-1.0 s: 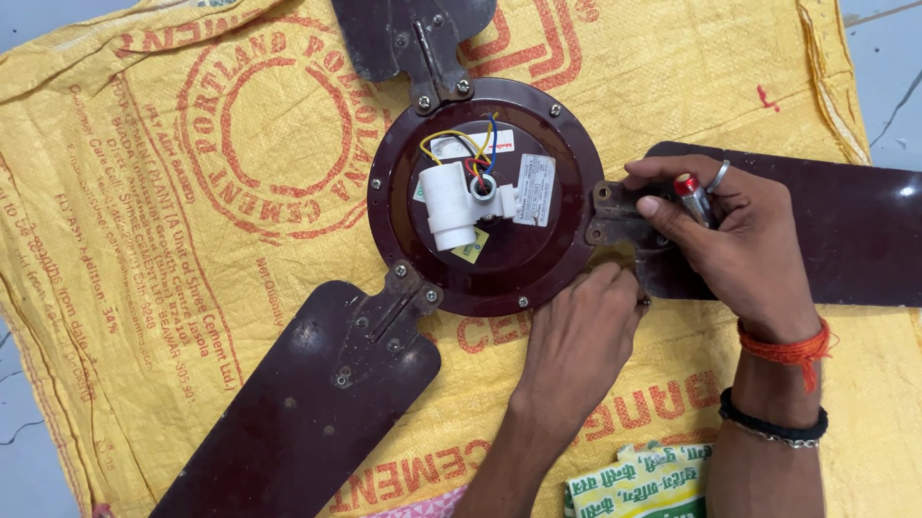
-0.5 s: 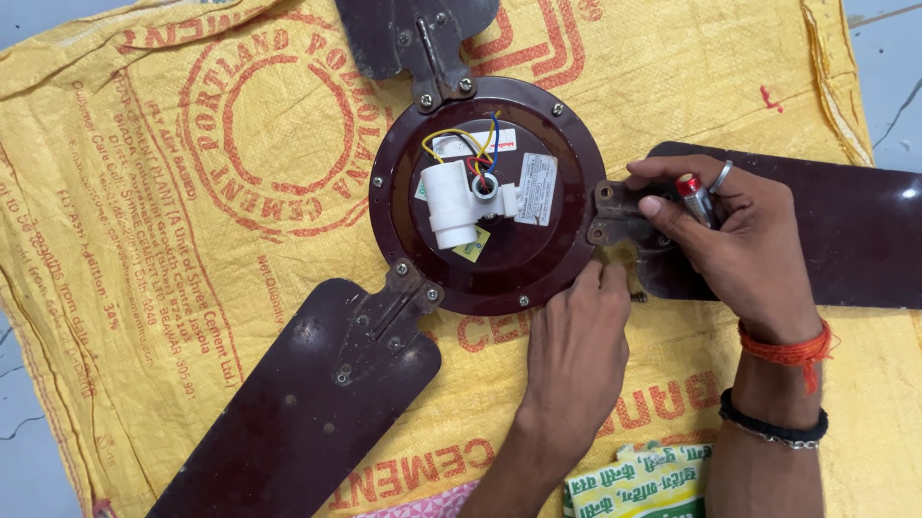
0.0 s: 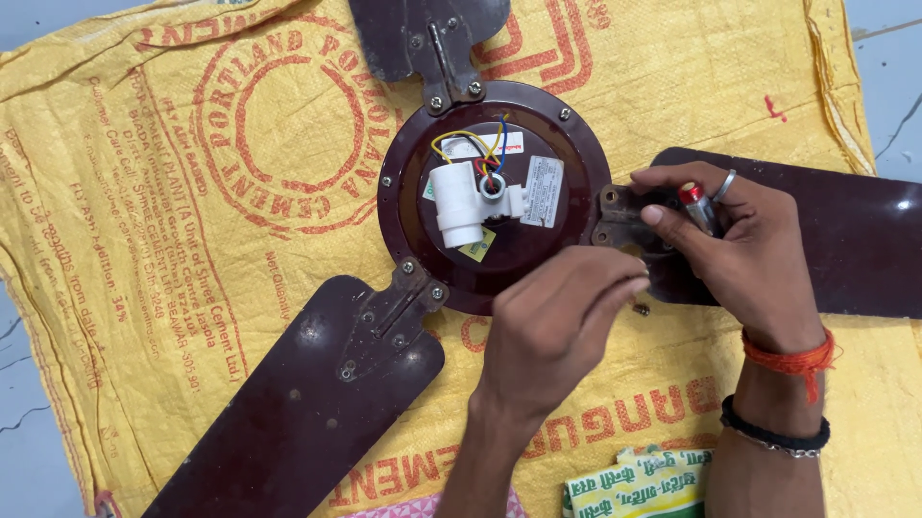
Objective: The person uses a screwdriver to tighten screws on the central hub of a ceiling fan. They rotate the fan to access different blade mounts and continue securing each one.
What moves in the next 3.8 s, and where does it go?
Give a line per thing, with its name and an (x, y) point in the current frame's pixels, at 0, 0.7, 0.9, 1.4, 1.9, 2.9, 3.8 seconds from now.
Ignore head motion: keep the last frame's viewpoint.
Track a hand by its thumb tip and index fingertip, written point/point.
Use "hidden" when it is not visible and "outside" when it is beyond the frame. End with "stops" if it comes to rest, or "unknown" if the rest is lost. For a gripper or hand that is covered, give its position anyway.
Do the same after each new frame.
red-capped screwdriver: (699, 206) (662, 239) (677, 233) (669, 216) (660, 236) (657, 252) (663, 241)
small metal screw: (641, 265) (622, 228) (618, 218) (606, 196) hidden hidden hidden
left hand: (638, 283)/(629, 267) (559, 252)/(585, 220) (569, 252)/(593, 225) (603, 239)/(584, 219) (607, 255)/(587, 220) (559, 255)/(577, 219) (597, 229)/(591, 212)
right hand: (645, 212)/(639, 176) (601, 254)/(605, 230) (621, 233)/(613, 202) (621, 194)/(629, 185) (626, 229)/(621, 198) (624, 259)/(618, 194) (634, 239)/(614, 194)

